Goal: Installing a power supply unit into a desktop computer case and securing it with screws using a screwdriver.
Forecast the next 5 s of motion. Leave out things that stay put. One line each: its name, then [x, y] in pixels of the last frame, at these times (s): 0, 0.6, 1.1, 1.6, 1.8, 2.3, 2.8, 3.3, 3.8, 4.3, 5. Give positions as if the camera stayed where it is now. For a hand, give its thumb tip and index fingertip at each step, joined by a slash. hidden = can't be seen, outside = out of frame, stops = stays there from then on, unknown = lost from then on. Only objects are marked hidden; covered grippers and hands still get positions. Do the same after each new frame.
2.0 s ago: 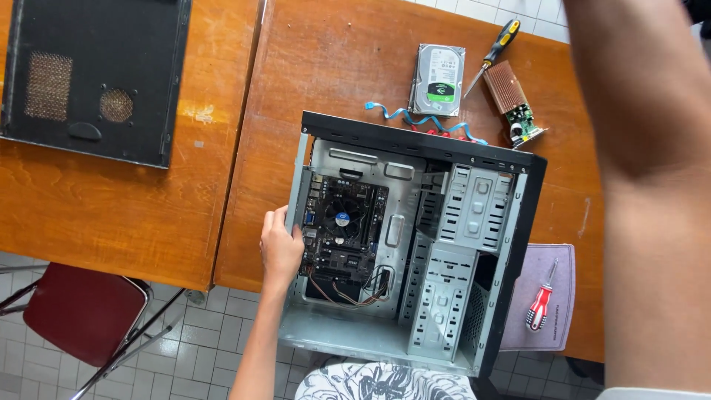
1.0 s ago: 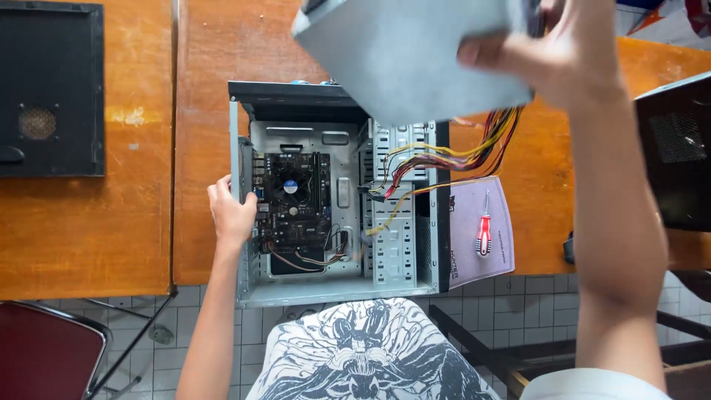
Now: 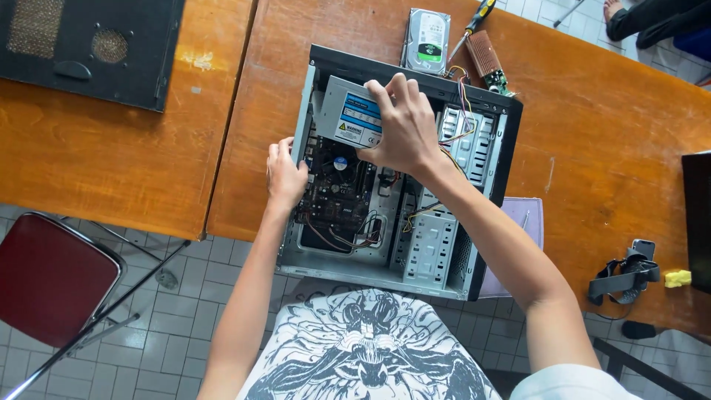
grey power supply unit: [358, 113] [348, 106] [355, 103] [356, 105] [358, 104] [359, 105] [361, 105] [362, 108] [371, 105] [373, 106] [366, 112]
left hand: [304, 163]/[295, 141] [304, 162]/[295, 141] [303, 163]/[293, 141] [302, 167]/[293, 142] [312, 158]/[313, 119] [338, 129]/[341, 95] [337, 125]/[337, 92] [340, 124]/[339, 91] [345, 126]/[348, 94] [348, 111]/[345, 87] [355, 90]/[347, 63]
right hand: [360, 148]/[370, 86] [351, 135]/[359, 81] [358, 132]/[364, 88] [358, 130]/[361, 97] [361, 131]/[363, 96] [371, 121]/[365, 100] [369, 132]/[395, 104] [374, 132]/[395, 102] [389, 136]/[402, 105] [384, 134]/[404, 104] [389, 100]/[409, 73]

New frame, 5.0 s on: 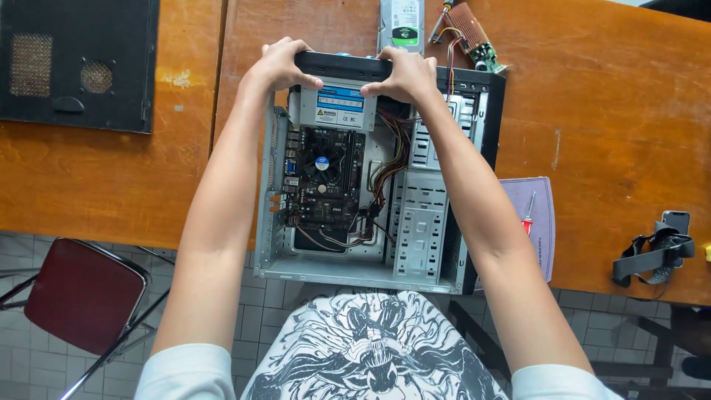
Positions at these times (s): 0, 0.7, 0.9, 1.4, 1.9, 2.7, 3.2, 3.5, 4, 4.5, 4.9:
grey power supply unit: [338, 107] [339, 96] [335, 96] [316, 93] [314, 92] [294, 111] [294, 113] [292, 111] [283, 120] [206, 162] [184, 174]
open desktop computer case: [378, 173] [379, 166] [380, 168] [379, 169] [377, 166] [362, 185] [363, 189] [359, 185] [348, 185] [289, 193] [277, 162]
left hand: [321, 86]/[311, 59] [319, 94]/[311, 55] [318, 95]/[311, 56] [298, 92]/[313, 49] [308, 87]/[278, 36] [278, 107]/[249, 67] [279, 112]/[248, 72] [278, 111]/[249, 71] [267, 119]/[236, 81] [191, 166]/[152, 144] [173, 188]/[126, 185]
right hand: [357, 92]/[378, 59] [358, 116]/[369, 49] [351, 110]/[377, 93] [340, 101]/[355, 99] [350, 125]/[356, 108] [437, 207]/[480, 189] [415, 70]/[411, 69] [480, 110]/[492, 112] [430, 207]/[473, 178] [391, 176]/[405, 145] [353, 103]/[355, 65]

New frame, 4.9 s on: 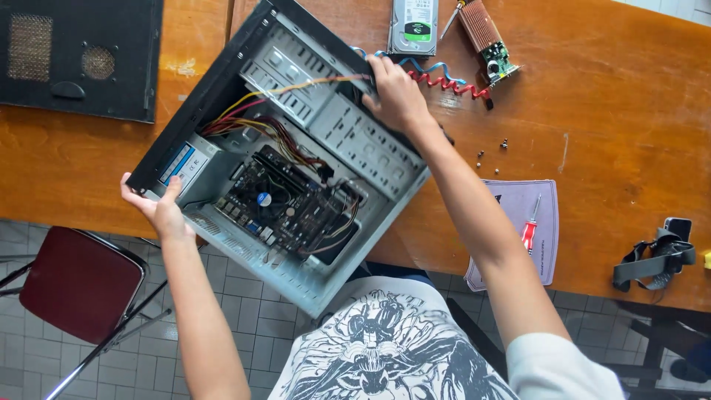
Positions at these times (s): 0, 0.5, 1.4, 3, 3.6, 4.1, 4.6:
grey power supply unit: [189, 167] [214, 191] [292, 224] hidden [293, 216] [314, 202] [314, 202]
open desktop computer case: [287, 158] [297, 151] [335, 147] hidden [326, 166] [339, 150] [339, 130]
hard drive with green label: [414, 26] [414, 26] [414, 26] [417, 0] [461, 20] [474, 41] [474, 41]
red SATA cable: [450, 86] [450, 86] [450, 86] [450, 86] [450, 86] [462, 79] [485, 110]
left hand: [178, 180]/[130, 176] [199, 203]/[156, 211] [264, 264]/[246, 274] unknown
right hand: [365, 98]/[368, 60] [391, 104]/[431, 60] [444, 118]/[449, 99] [390, 21]/outside [434, 36]/outside [449, 98]/[451, 93] [456, 116]/[456, 118]

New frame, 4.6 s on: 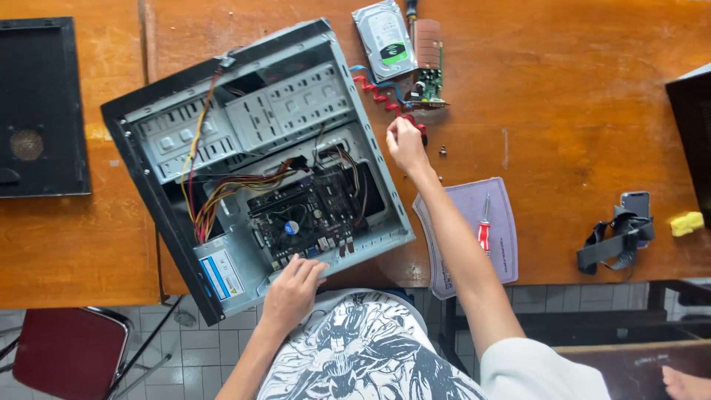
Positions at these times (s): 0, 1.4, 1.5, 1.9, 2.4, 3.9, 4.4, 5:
open desktop computer case: [264, 172] [261, 159] [261, 159] [261, 159] [261, 159] [261, 159] [259, 138] [245, 122]
red-handled screwdriver: [484, 230] [419, 249] [397, 255] [350, 262] [333, 271] [322, 252] [384, 223] [382, 183]
small metal screw: hidden hidden hidden [365, 221] [334, 250] [334, 192] [409, 184] [405, 141]
left hand: [324, 276]/[326, 266] [395, 287]/[383, 251] [400, 285]/[392, 254] [356, 285]/[354, 265] [339, 291]/[338, 270] [335, 283]/[326, 260] [173, 169]/[121, 144] [160, 149]/[111, 127]
right hand: [390, 131]/[391, 134] [433, 221]/[436, 219] [409, 227]/[413, 225] [384, 214]/[380, 211] [336, 242]/[332, 239] [314, 259]/[302, 246] [362, 218]/[379, 223] [357, 180]/[375, 182]

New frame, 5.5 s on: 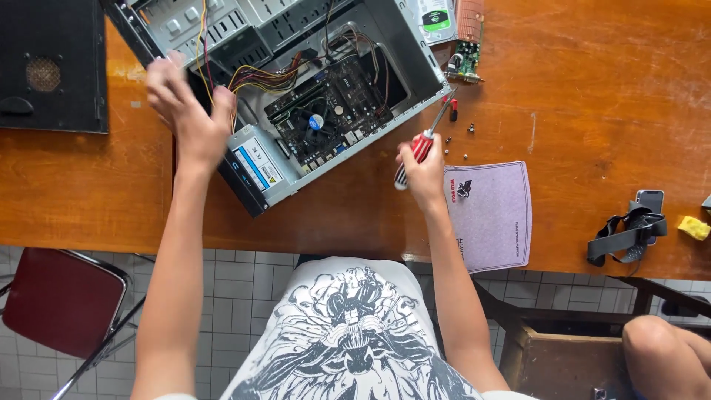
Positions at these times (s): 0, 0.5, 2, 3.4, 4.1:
open desktop computer case: [278, 72] [288, 77] [299, 96] [300, 100] [293, 96]
red-handled screwdriver: [422, 144] [361, 224] [332, 230] [330, 231] [335, 227]
small metal screw: [454, 90] [337, 190] [305, 198] [303, 193] [301, 191]
left hand: [223, 90]/[169, 54] [297, 197]/[303, 125] [290, 208]/[285, 138] [285, 177]/[281, 144] [296, 201]/[286, 139]
right hand: [404, 145]/[416, 144] [359, 239]/[357, 228] [333, 246]/[332, 226] [335, 237]/[327, 231] [353, 227]/[341, 234]

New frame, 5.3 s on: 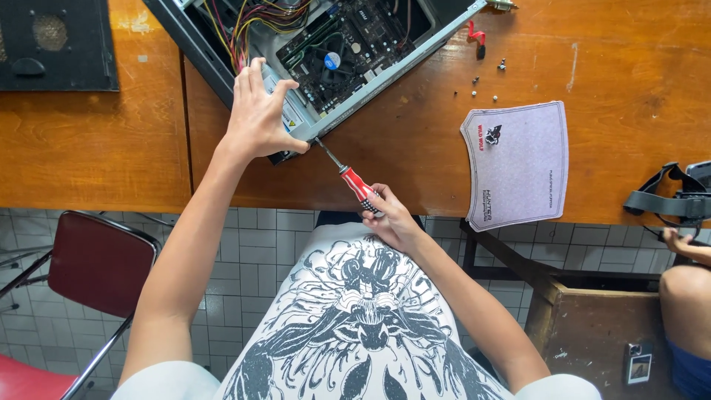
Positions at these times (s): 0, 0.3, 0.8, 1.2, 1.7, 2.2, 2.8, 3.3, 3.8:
left hand: [306, 150]/[293, 85] [306, 150]/[293, 85] [306, 151]/[292, 90] [306, 152]/[292, 90] [307, 151]/[293, 89] [308, 153]/[294, 90] [305, 154]/[292, 87] [306, 152]/[295, 88] [311, 144]/[309, 104]
right hand: [371, 195]/[368, 189] [363, 205]/[362, 191] [354, 202]/[355, 191] [356, 192]/[346, 188] [347, 194]/[349, 193] [345, 192]/[349, 186] [348, 190]/[349, 189] [351, 189]/[341, 193] [364, 192]/[360, 194]

